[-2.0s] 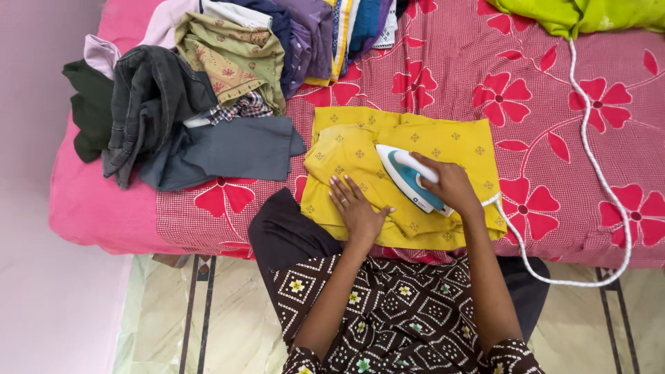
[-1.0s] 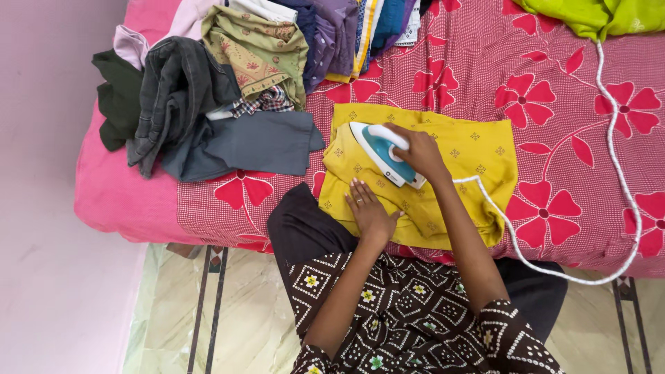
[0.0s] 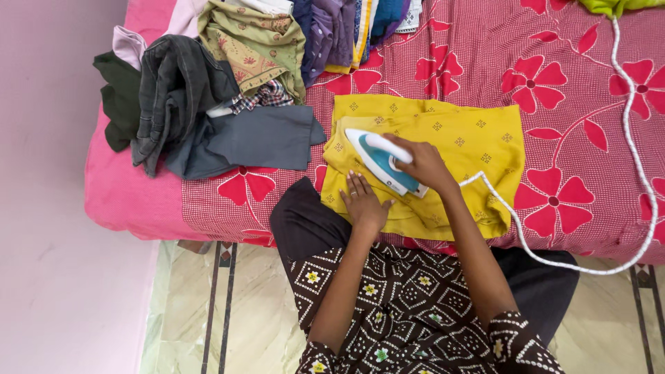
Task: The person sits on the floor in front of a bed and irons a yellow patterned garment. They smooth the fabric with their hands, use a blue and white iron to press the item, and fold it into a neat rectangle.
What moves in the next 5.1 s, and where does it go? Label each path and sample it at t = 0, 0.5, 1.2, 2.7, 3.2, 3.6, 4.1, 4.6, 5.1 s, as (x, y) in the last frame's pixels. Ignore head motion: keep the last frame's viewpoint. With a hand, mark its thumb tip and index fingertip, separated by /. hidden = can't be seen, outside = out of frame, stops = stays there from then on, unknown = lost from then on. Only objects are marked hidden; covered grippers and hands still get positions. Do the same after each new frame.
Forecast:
blue and white iron: (386, 162) (357, 155) (358, 154) (515, 181) (606, 209) stops
left hand: (394, 201)/(357, 173) (387, 202)/(357, 178) (354, 183)/(337, 162) (352, 179)/(330, 167) (353, 167)/(338, 159) (345, 117)/(337, 106) (342, 108)/(338, 107) (362, 110)/(358, 99) (311, 120)/(334, 118)
right hand: (394, 166)/(384, 133) (363, 158)/(354, 128) (357, 162)/(354, 131) (537, 182)/(548, 153) (622, 211)/(646, 191) (551, 191)/(562, 182) (482, 177)/(489, 159) (494, 173)/(508, 159) (490, 155)/(493, 143)

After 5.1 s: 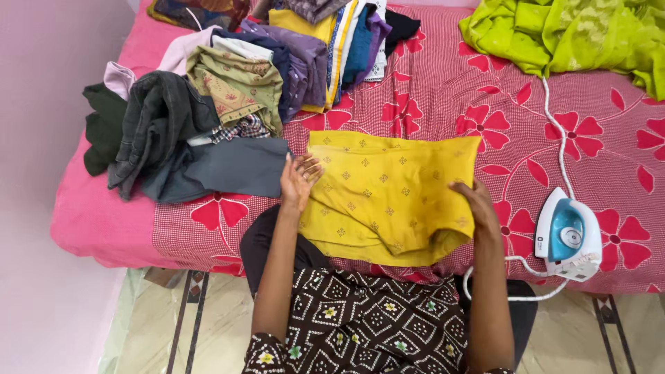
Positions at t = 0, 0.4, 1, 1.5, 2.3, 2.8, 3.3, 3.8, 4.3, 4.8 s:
yellow patterned garment: (390, 197) (340, 188) (328, 192) (332, 198) (349, 235) (366, 282) (418, 163) (391, 193) (385, 202) (385, 202)
left hand: (290, 157)/(311, 156) (289, 157)/(309, 157) (304, 191)/(280, 199) (356, 278)/(353, 273) (352, 281)/(338, 263) (346, 305)/(341, 279) (353, 197)/(355, 180) (339, 216)/(338, 200) (309, 207)/(305, 206) (302, 212)/(293, 211)
right hand: (449, 184)/(452, 174) (317, 198)/(325, 167) (347, 234)/(369, 219) (350, 237)/(358, 220) (402, 266)/(383, 261) (449, 269)/(440, 254) (475, 203)/(486, 182) (444, 226)/(447, 216) (461, 256)/(464, 257) (453, 258)/(463, 253)

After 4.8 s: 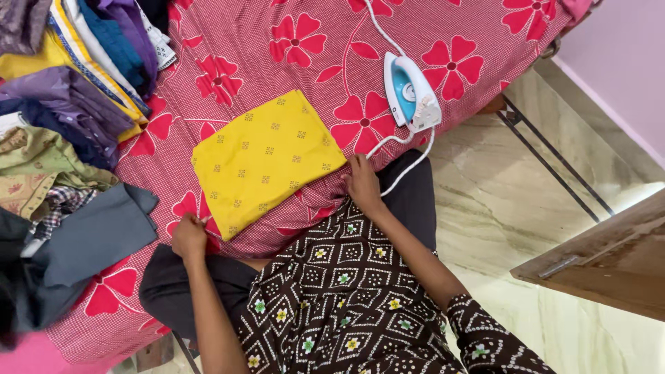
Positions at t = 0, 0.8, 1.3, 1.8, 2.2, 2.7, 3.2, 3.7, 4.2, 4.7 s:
left hand: (202, 218)/(193, 223) (141, 252)/(143, 258) (186, 271)/(194, 276) (118, 283)/(111, 292) (128, 287)/(114, 293) (254, 258)/(255, 243) (176, 241)/(168, 243) (217, 241)/(203, 241) (210, 256)/(194, 259) (218, 248)/(212, 254)
right hand: (345, 171)/(350, 162) (354, 213)/(357, 204) (335, 206)/(349, 203) (333, 210)/(342, 204) (334, 214)/(334, 201) (316, 220)/(319, 217) (335, 231)/(330, 217) (333, 224)/(339, 212) (336, 236)/(348, 227) (350, 250)/(342, 234)

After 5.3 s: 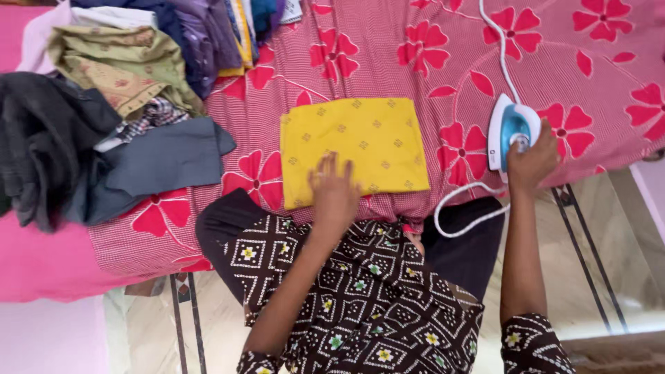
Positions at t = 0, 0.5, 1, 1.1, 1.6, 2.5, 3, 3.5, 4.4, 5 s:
blue and white iron: (513, 135) (503, 138) (410, 154) (408, 156) (407, 166) (409, 170) (410, 172) (405, 153) (403, 174) (399, 174)
left hand: (362, 188)/(350, 163) (388, 199)/(388, 173) (389, 202)/(388, 177) (389, 203)/(388, 177) (387, 202)/(385, 176) (338, 176)/(324, 140) (322, 192)/(298, 137) stops
right hand: (522, 141)/(551, 119) (514, 141)/(546, 120) (418, 158)/(430, 133) (416, 155)/(428, 130) (413, 158)/(423, 133) (411, 164)/(424, 140) (416, 163)/(427, 137) (411, 149)/(420, 123) (412, 170)/(418, 143) (405, 169)/(412, 142)

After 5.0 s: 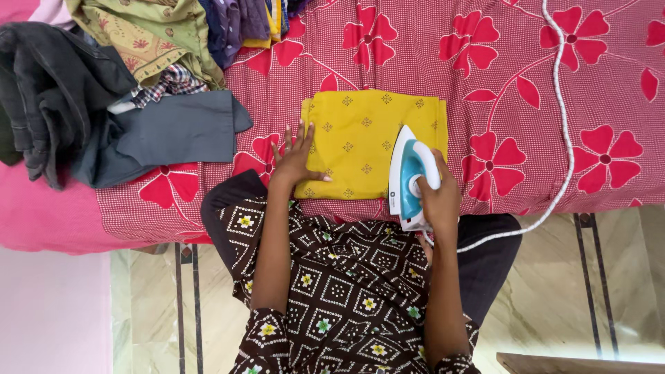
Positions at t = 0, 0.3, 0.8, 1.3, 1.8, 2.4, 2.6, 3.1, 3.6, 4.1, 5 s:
blue and white iron: (412, 179) (415, 154) (398, 179) (398, 153) (398, 145) (392, 156) (394, 148) (374, 160) (372, 174) (362, 172) (353, 155)
left hand: (328, 187)/(311, 124) (328, 188)/(311, 125) (328, 187)/(309, 125) (327, 186)/(309, 124) (329, 186)/(310, 125) (329, 189)/(310, 127) (329, 188)/(310, 125) (329, 190)/(310, 127) (328, 178)/(310, 128) (310, 133)/(302, 134) (302, 131)/(296, 134)
right hand: (420, 177)/(433, 148) (423, 149)/(438, 123) (405, 181)/(420, 151) (404, 148)/(420, 119) (402, 140)/(418, 112) (395, 155)/(410, 125) (399, 147)/(414, 117) (371, 160)/(385, 127) (359, 180)/(374, 144) (355, 173)/(368, 138) (345, 156)/(358, 122)

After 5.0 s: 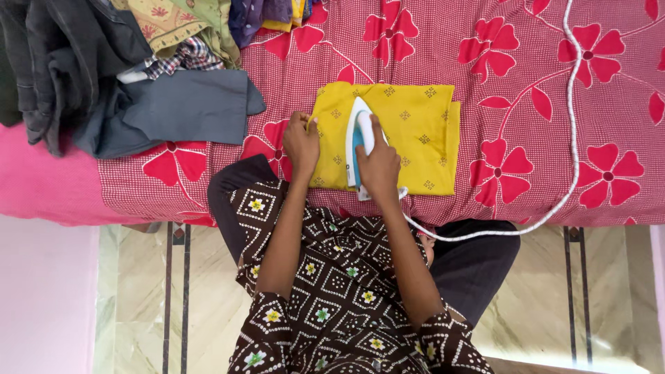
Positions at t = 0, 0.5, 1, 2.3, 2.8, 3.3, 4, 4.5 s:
blue and white iron: (367, 148) (367, 156) (356, 151) (341, 155) (334, 143) (332, 149) (327, 155) (329, 164)
left hand: (315, 119)/(308, 121) (312, 116)/(307, 119) (312, 121)/(303, 115) (309, 125)/(299, 112) (308, 128)/(300, 113) (304, 130)/(298, 116) (297, 132)/(292, 118) (295, 135)/(291, 124)
right hand: (358, 148)/(375, 114) (357, 154)/(372, 120) (354, 153)/(362, 115) (337, 158)/(344, 118) (332, 144)/(339, 105) (331, 146)/(337, 109) (323, 162)/(328, 124) (320, 179)/(322, 138)

